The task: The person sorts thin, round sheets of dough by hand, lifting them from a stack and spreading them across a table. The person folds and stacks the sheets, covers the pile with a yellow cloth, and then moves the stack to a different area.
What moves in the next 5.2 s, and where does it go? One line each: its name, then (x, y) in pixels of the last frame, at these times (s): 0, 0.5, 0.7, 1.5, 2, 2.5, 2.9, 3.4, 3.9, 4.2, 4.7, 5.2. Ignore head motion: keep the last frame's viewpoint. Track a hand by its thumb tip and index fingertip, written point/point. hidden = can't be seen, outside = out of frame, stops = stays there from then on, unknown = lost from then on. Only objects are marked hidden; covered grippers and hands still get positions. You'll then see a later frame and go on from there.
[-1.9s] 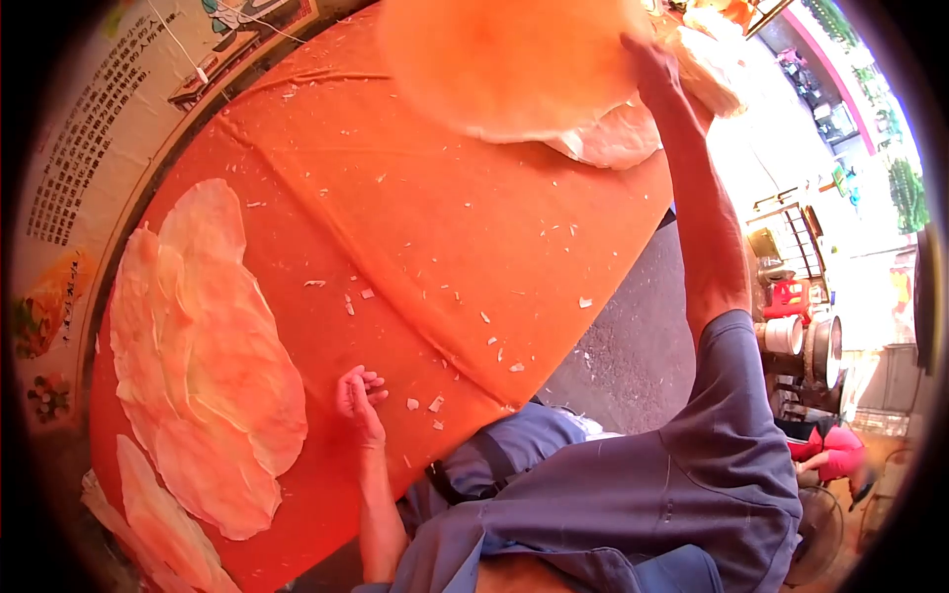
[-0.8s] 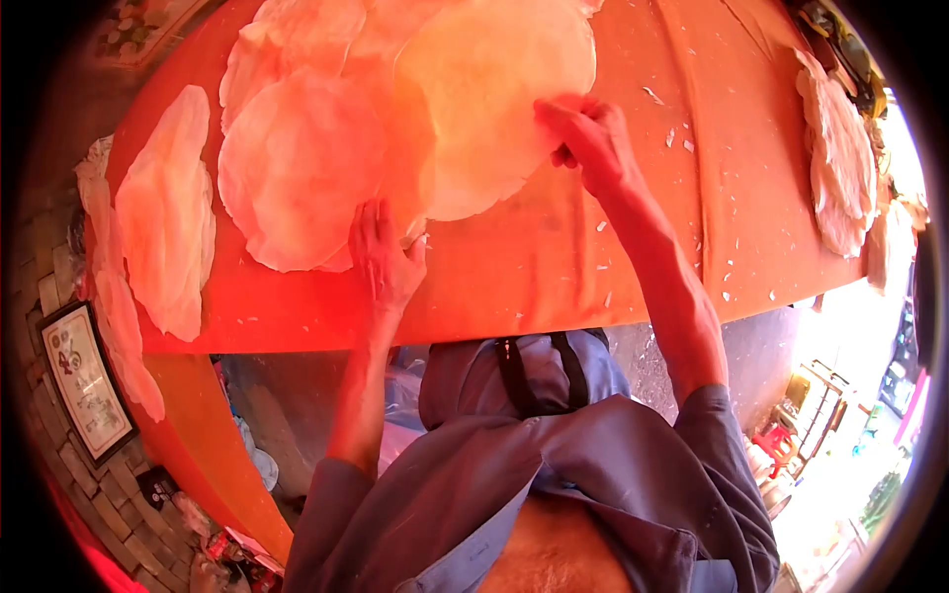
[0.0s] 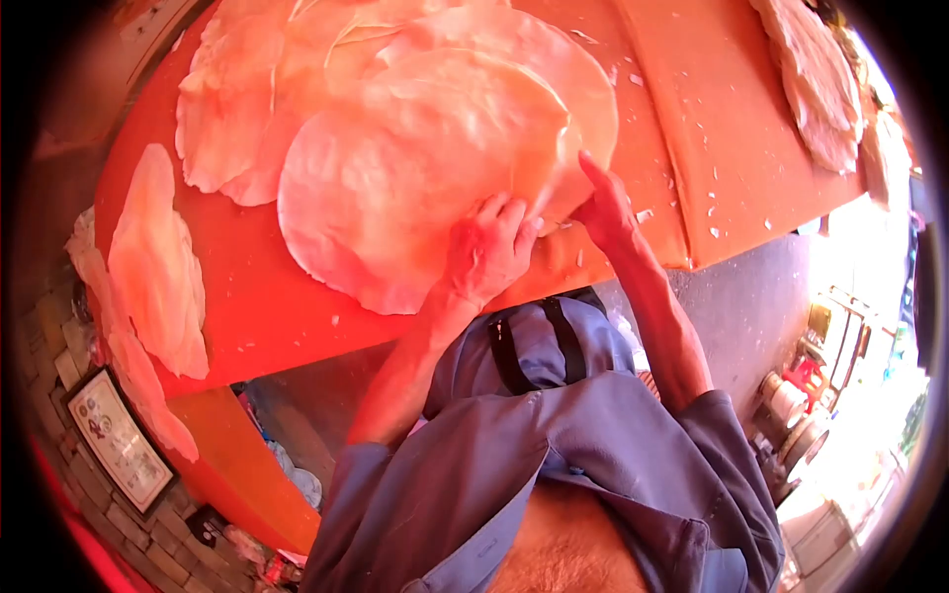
round dough sheet: (541, 89) (568, 100) (571, 101) (609, 151) (628, 148) (766, 204) hidden hidden hidden hidden hidden hidden
round dough sheet: (415, 185) (400, 190) (401, 179) (468, 93) (582, 145) (753, 202) hidden hidden hidden hidden hidden hidden
round dough sheet: hidden hidden hidden hidden (424, 57) (424, 57) (424, 57) (424, 57) (424, 57) (418, 60) (490, 87) (545, 161)
round dough sheet: hidden hidden hidden hidden hidden hidden hidden hidden outside outside outside (494, 21)
left hand: (528, 222)/(519, 201) (520, 231)/(510, 198) (480, 210)/(478, 205) (608, 64)/(593, 37) (474, 163)/(465, 146) (540, 149)/(530, 120) (549, 151)/(541, 121) (555, 146)/(547, 118) (444, 121)/(431, 87) (423, 112)/(427, 92) (512, 155)/(511, 153) (447, 206)/(481, 194)
right hand: (578, 163)/(560, 169) (562, 177)/(549, 167) (563, 181)/(557, 171) (672, 164)/(661, 150) (685, 206)/(679, 195) (823, 228)/(821, 214) unknown

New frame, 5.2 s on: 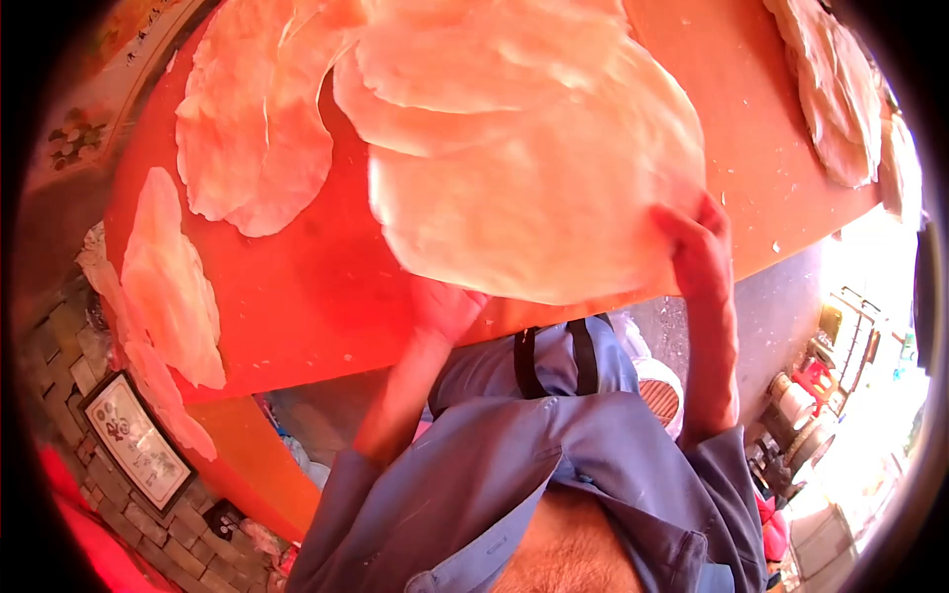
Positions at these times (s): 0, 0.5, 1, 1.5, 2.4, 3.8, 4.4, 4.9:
round dough sheet: (541, 200) (606, 220) (613, 211) (573, 226) (569, 189) hidden hidden hidden
round dough sheet: (482, 52) (525, 77) (507, 86) (599, 104) (745, 186) hidden hidden hidden
left hand: (442, 250)/(477, 232) (484, 191)/(494, 174) (493, 194)/(502, 165) (493, 206)/(506, 187) (514, 247)/(515, 224) (468, 194)/(474, 178) (328, 136)/(294, 122) (322, 72)/(325, 66)
right hand: (657, 207)/(656, 177) (560, 165)/(557, 132) (526, 186)/(522, 159) (646, 210)/(633, 196) (769, 245)/(767, 243) (854, 134)/(850, 137) (585, 153)/(609, 112) (587, 152)/(609, 113)

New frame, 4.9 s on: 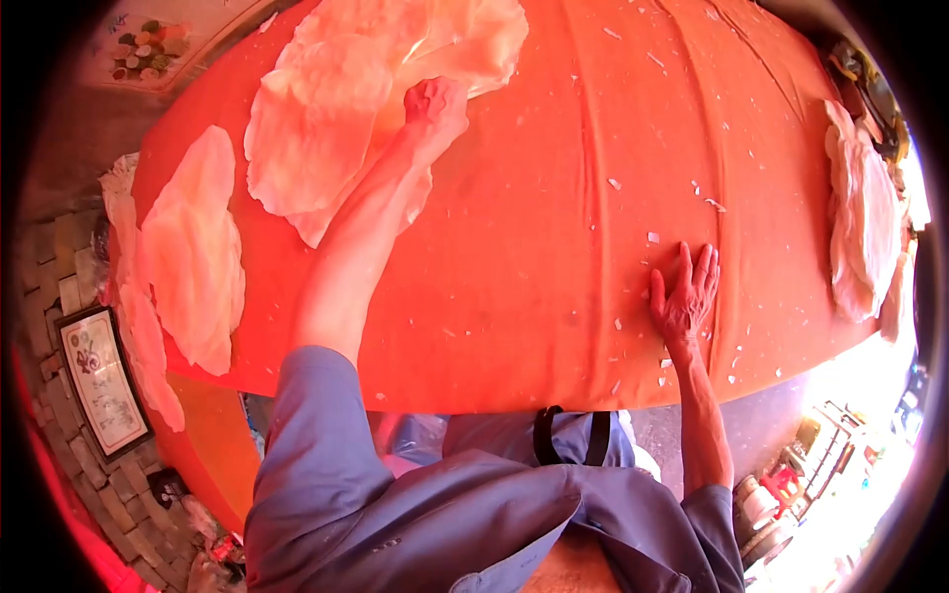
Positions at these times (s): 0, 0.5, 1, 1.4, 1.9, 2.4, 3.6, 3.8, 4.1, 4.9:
round dough sheet: hidden (441, 88) (441, 88) (428, 85) (535, 196) (534, 195) (692, 289) (690, 298) (537, 201) hidden
round dough sheet: (304, 141) (304, 141) (304, 141) (314, 164) (384, 243) (339, 301) stops
left hand: (443, 111)/(446, 105) (564, 314)/(562, 297) (441, 184)/(433, 145) (395, 163)/(393, 161) (510, 329)/(504, 304) (526, 289)/(516, 253) (367, 161)/(388, 139) (510, 326)/(523, 305) (534, 378)/(540, 343) (357, 448)/(335, 415)
right hand: (659, 273)/(687, 245) (665, 275)/(691, 251) (605, 333)/(604, 323) (603, 315)/(597, 303) (594, 249)/(564, 249) (557, 279)/(539, 267) (777, 320)/(774, 295) (787, 305)/(778, 282) (740, 195)/(718, 183) (785, 274)/(789, 254)

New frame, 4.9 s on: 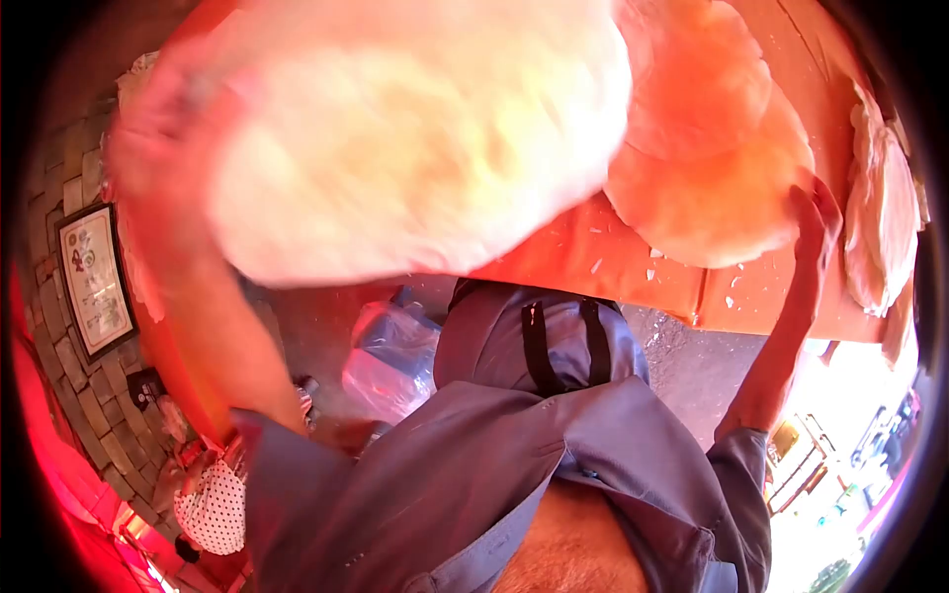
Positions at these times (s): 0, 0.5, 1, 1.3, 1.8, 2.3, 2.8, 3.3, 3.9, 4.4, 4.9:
round dough sheet: (712, 185) (844, 210) (533, 187) (481, 158) (445, 153) (589, 29) (347, 88) (361, 79) (361, 79) hidden hidden
round dough sheet: hidden (685, 114) (685, 114) (685, 114) (685, 114) (685, 114) (685, 114) (712, 85) (502, 25) (452, 97) (460, 100)
left hand: (243, 92)/(240, 50) (572, 213)/(570, 164) (451, 180)/(499, 157) (431, 186)/(466, 163) (450, 189)/(467, 174) (361, 193)/(374, 181) (298, 191)/(291, 185) (469, 186)/(461, 140) (435, 209)/(421, 174) (303, 181)/(294, 184) (275, 167)/(299, 144)

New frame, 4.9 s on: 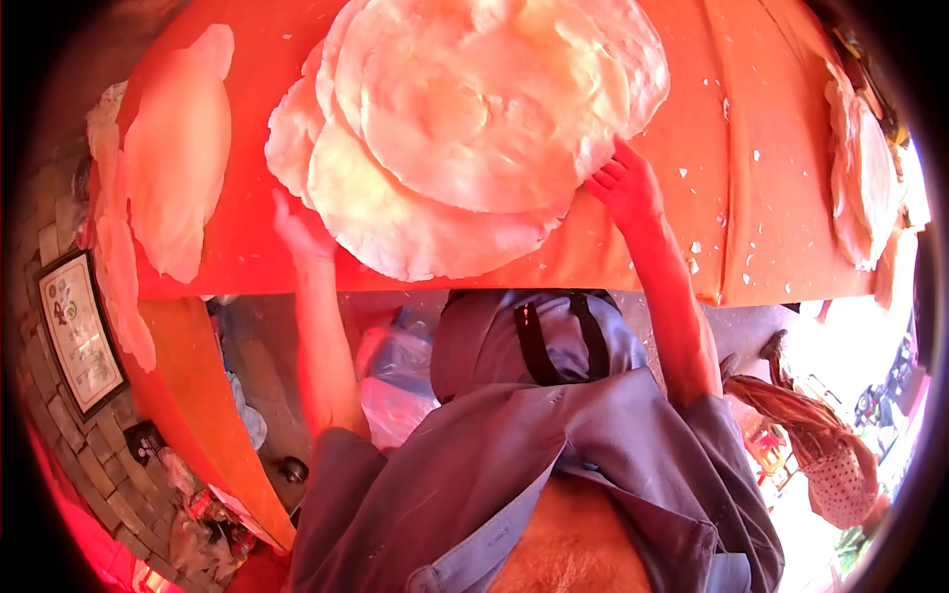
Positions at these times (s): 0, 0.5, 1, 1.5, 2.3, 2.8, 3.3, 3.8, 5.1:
stack of dough sheets: (460, 133) (469, 114) (449, 83) (794, 175) (887, 225) (842, 164) stops
folded dough sheet: hidden hidden hidden hidden (803, 160) (803, 160) (805, 149) (866, 207) (895, 185)
left hand: (285, 185)/(309, 158) (301, 146)/(325, 129) (358, 6)/(381, 6) unknown
right hand: (613, 139)/(603, 144) (423, 110)/(436, 88) (537, 35)/(572, 14) unknown

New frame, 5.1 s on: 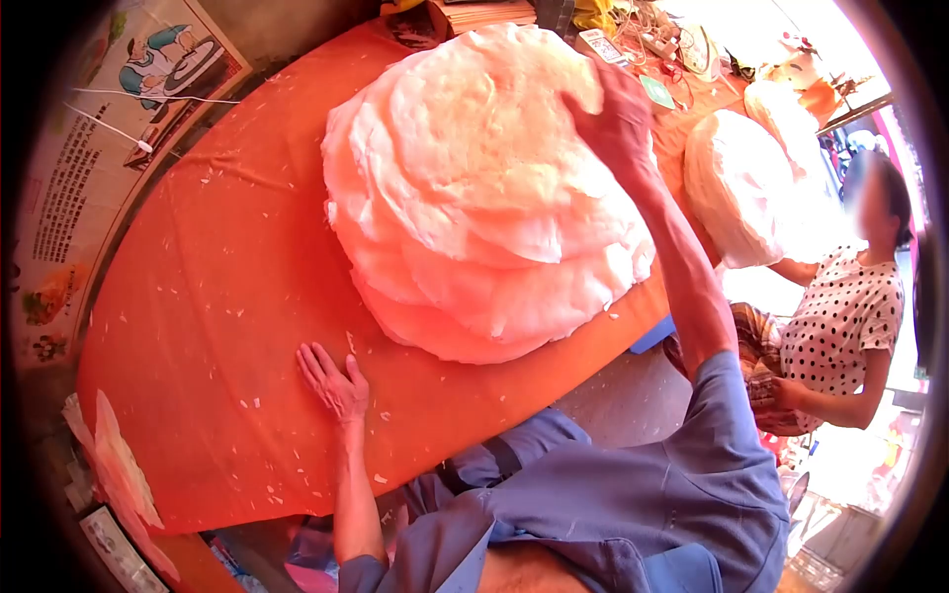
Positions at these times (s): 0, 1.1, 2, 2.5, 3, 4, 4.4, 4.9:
yellow patterned cloth: (590, 12) (590, 12) (590, 12) outside outside (551, 132) (495, 225) (474, 256)
left hand: (345, 358)/(314, 343) (377, 269)/(350, 241) (489, 135)/(464, 102) (486, 135)/(459, 105) (482, 138)/(456, 105) (219, 285)/(211, 280) (286, 407)/(280, 401) (318, 426)/(315, 420)
right hand: (557, 98)/(589, 55) (493, 172)/(522, 124) outside outside unknown

